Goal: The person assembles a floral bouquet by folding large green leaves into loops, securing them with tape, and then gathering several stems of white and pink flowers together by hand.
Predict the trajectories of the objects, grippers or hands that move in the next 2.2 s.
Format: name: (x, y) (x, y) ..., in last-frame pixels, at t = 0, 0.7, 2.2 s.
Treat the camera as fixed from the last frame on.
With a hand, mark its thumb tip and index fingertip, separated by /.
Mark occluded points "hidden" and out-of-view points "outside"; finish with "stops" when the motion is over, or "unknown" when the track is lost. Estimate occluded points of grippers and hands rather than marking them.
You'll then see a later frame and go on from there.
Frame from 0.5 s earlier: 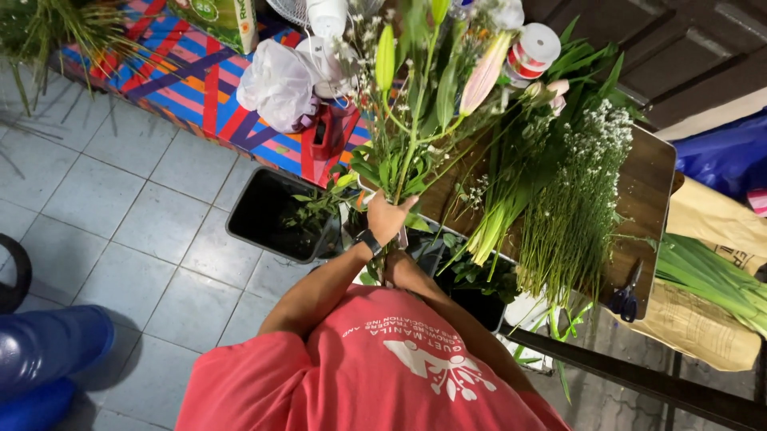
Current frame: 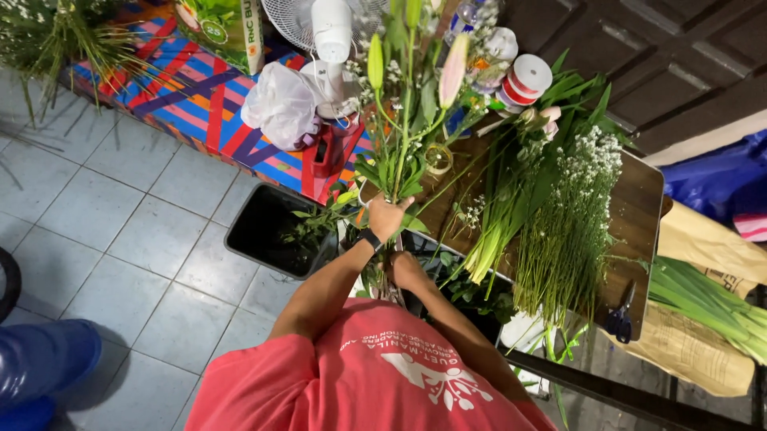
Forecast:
bouquet of lilies and small white flowers: (410, 114) (521, 121) (482, 202)
left hand: (413, 202)/(397, 205) (445, 206)/(422, 187) (362, 172)/(358, 186)
right hand: (385, 272)/(388, 271) (410, 207)/(416, 187) (340, 149)/(336, 147)

